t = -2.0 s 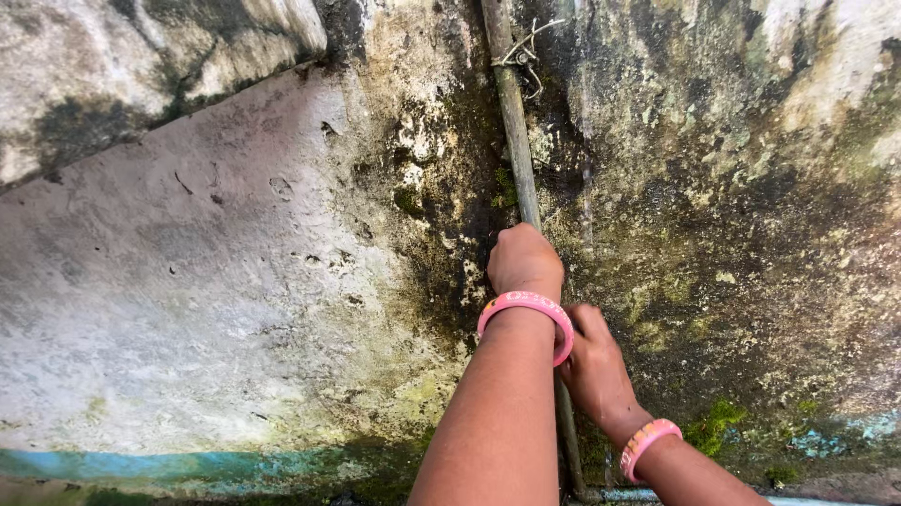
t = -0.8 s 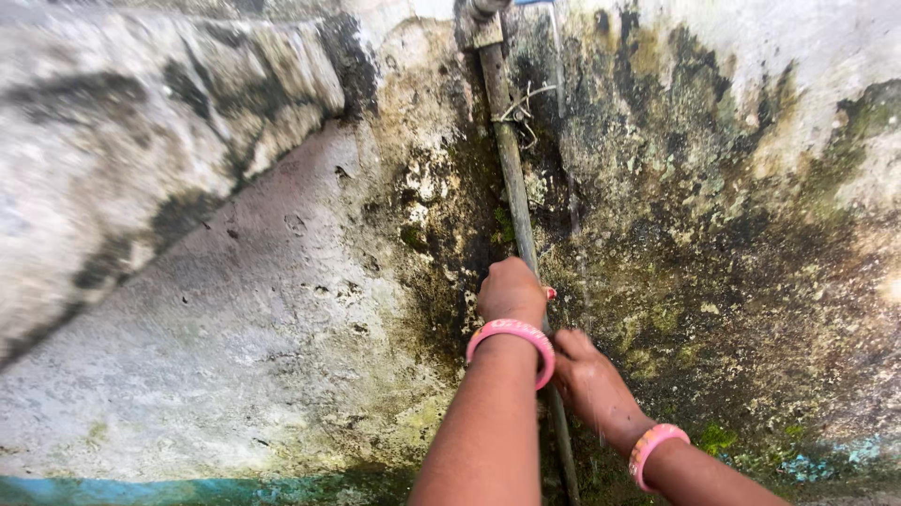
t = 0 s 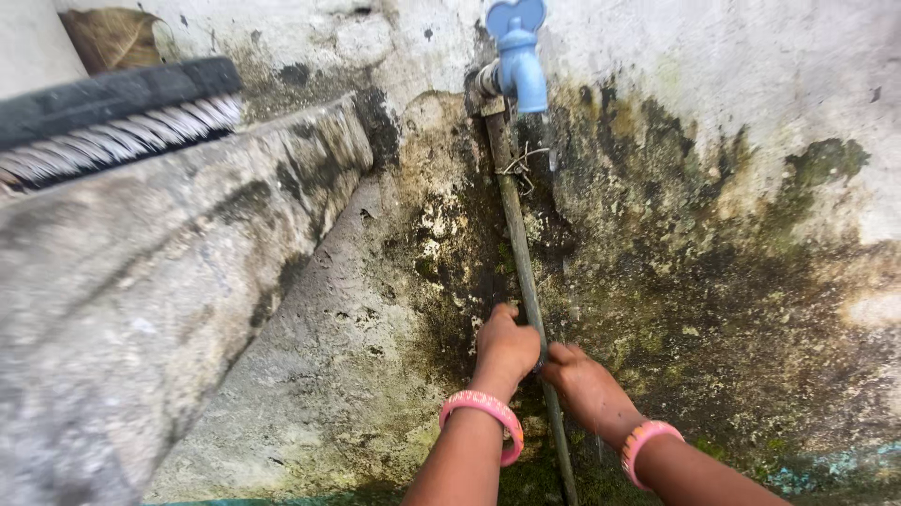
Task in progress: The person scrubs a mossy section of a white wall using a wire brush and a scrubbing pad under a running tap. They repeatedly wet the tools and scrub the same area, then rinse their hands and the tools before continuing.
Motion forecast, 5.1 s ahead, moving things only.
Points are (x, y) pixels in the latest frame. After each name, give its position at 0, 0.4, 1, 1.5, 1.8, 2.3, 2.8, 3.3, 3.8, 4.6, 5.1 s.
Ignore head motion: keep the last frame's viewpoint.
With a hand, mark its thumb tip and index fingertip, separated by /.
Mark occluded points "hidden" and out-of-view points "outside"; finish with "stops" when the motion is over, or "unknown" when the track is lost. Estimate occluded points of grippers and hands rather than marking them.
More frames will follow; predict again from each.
steel wool scrubbing pad: hidden (592, 453) (598, 375) (537, 287) (533, 236) (542, 206) (552, 230) (525, 278) (505, 313) (503, 278) (542, 292)
blue heart-shaped tap handle: (515, 15) (515, 15) (515, 15) (515, 15) (473, 14) (478, 11) hidden hidden hidden (483, 11) (476, 1)
left hand: (528, 340)/(515, 317) (570, 359)/(581, 355) (557, 327)/(562, 305) (541, 253)/(546, 267) (534, 207)/(529, 215) (549, 181)/(517, 178) (560, 207)/(527, 200) (534, 299)/(499, 268) (521, 294)/(490, 288) (524, 288)/(494, 271) (555, 301)/(522, 271)
right hand: (552, 375)/(545, 361) (579, 427)/(571, 416) (624, 366)/(621, 344) outside (449, 12)/(497, 6) outside outside outside/(503, 11) outside (469, 11)/(484, 14) outside/(477, 13)

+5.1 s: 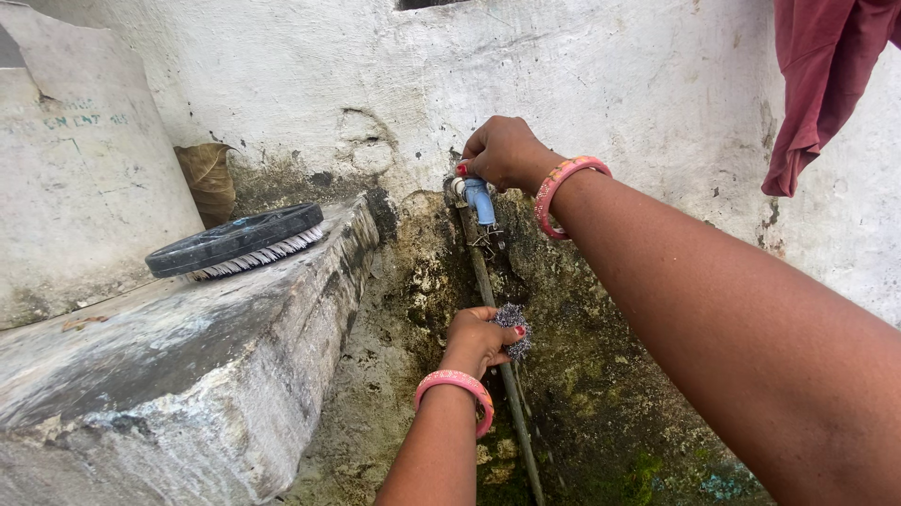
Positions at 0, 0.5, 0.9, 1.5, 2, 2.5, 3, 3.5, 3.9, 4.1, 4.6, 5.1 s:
steel wool scrubbing pad: (511, 329) (511, 320) (511, 328) (490, 323) (482, 323) (485, 321) (487, 316) (475, 330) (452, 336) (451, 343) (459, 349) (450, 268)
dark oval scrub brush with white bristles: (237, 240) (237, 240) (237, 240) (237, 240) (237, 240) (237, 240) (237, 240) (237, 240) (237, 240) (237, 240) (243, 250) (510, 218)
left hand: (519, 334)/(498, 315) (518, 321)/(492, 309) (520, 328)/(495, 320) (494, 328)/(482, 324) (484, 329)/(472, 318) (493, 329)/(477, 313) (497, 325)/(479, 310) (489, 344)/(464, 323) (466, 349)/(447, 328) (464, 352)/(440, 329) (473, 361)/(450, 329) (441, 286)/(439, 253)
right hand: (457, 170)/(467, 173) (459, 173)/(472, 166) (465, 169)/(484, 164) (468, 167)/(484, 163) (464, 169)/(480, 164) (465, 165)/(468, 163) (481, 176)/(484, 189) (501, 270)/(486, 268) (490, 276)/(470, 278) (391, 221)/(387, 221) (264, 280)/(280, 233) (530, 257)/(547, 231)

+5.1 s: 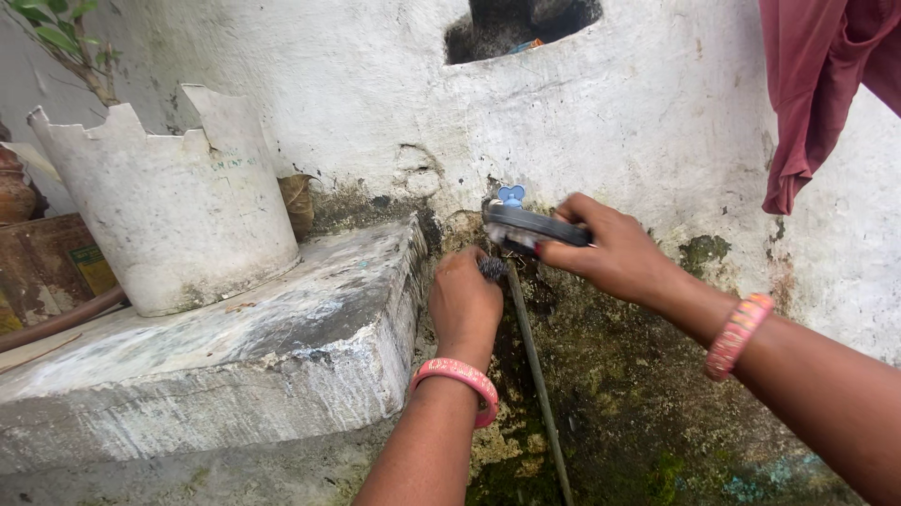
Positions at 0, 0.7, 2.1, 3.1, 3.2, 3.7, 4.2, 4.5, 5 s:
dark oval scrub brush with white bristles: (535, 229) (580, 334) (588, 369) (595, 390) (594, 387) (569, 385) (561, 385) (559, 379) (560, 360)
blue heart-shaped tap handle: (511, 194) (511, 194) (517, 192) (525, 186) (524, 183) (523, 180) hidden hidden hidden
left hand: (484, 281)/(481, 256) (421, 252)/(403, 232) (528, 207)/(502, 184) (536, 192)/(525, 178) (539, 183)/(529, 182) (530, 180)/(520, 182) (530, 185)/(518, 194) (534, 189)/(515, 192) (534, 191)/(523, 201)
right hand: (550, 256)/(563, 238) (595, 352)/(612, 341) (587, 339)/(567, 350) (592, 360)/(573, 375) (591, 358)/(575, 369) (567, 357)/(548, 368) (567, 359)/(545, 369) (568, 354)/(545, 360) (573, 334)/(549, 336)

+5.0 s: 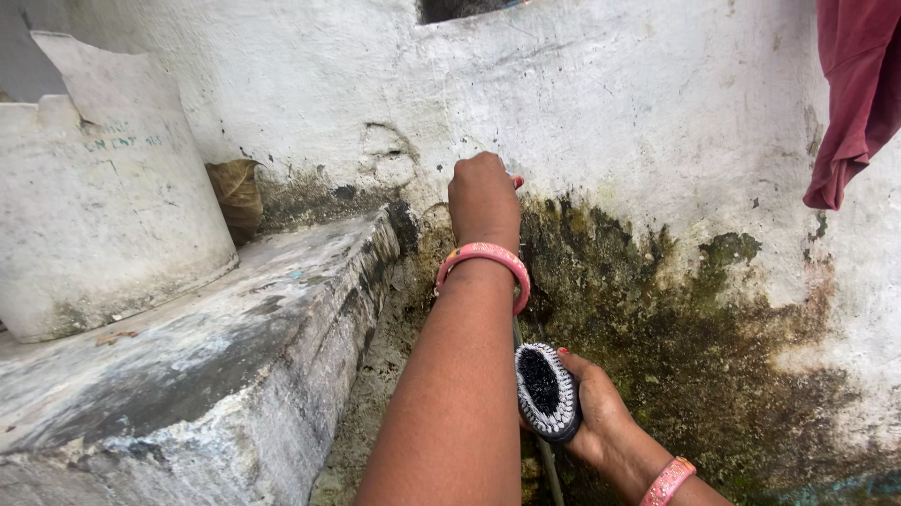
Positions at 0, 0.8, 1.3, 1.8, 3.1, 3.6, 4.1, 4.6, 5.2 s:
dark oval scrub brush with white bristles: (546, 391) (538, 382) (523, 379) (491, 373) (544, 354) (550, 299) (540, 299) (595, 177) (562, 244)
left hand: (515, 178)/(501, 190) (502, 178)/(501, 185) (510, 178)/(499, 177) (500, 192)/(502, 191) (512, 196)/(494, 174) stops
right hand: (563, 358)/(533, 360) (559, 350)/(529, 355) (539, 349)/(506, 354) (511, 350)/(484, 348) (564, 375)/(530, 351) (557, 332)/(523, 307) (563, 327)/(520, 301) (586, 212)/(567, 182) (571, 279)/(540, 249)

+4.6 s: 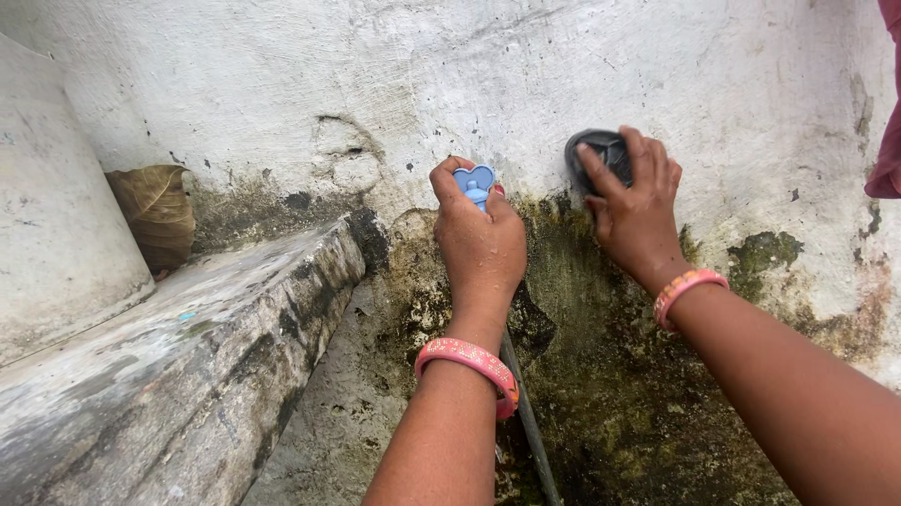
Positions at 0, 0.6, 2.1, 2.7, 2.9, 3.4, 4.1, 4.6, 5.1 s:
dark oval scrub brush with white bristles: (600, 163) (561, 249) (555, 371) (576, 359) (578, 270) (609, 328) (653, 292) (696, 386) (684, 386)
left hand: (494, 192)/(466, 167) (491, 185)/(464, 159) (491, 188)/(461, 160) (504, 326)/(474, 323) (509, 325)/(503, 332) (502, 323)/(504, 329) stops
right hand: (590, 207)/(564, 171) (575, 291)/(533, 257) (594, 402)/(533, 369) (613, 403)/(550, 366) (587, 314)/(553, 275) (648, 366)/(578, 334) (675, 326)/(624, 299) (727, 422)/(653, 382) (706, 416)/(642, 380)

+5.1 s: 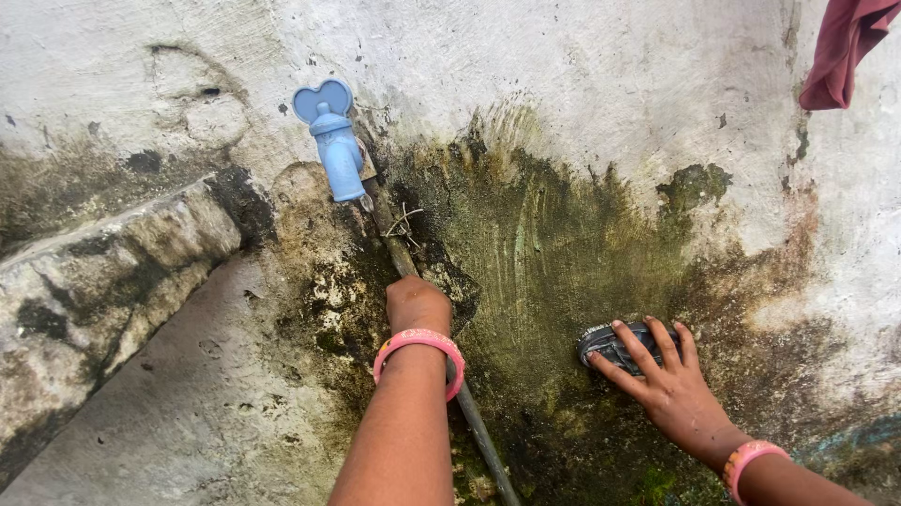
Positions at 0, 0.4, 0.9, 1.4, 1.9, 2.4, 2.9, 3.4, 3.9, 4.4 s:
dark oval scrub brush with white bristles: (624, 347) (571, 250) (494, 237) (502, 309) (516, 447) (484, 356) (504, 248) (515, 409) (537, 429) (483, 347)
right hand: (648, 376)/(580, 346) (570, 291)/(541, 259) (512, 277)/(474, 241) (497, 347)/(491, 301) (534, 472)/(501, 445) (486, 397)/(465, 353) (500, 291)/(485, 247) (574, 396)/(506, 413) (580, 445)/(510, 441) (507, 368)/(466, 348)

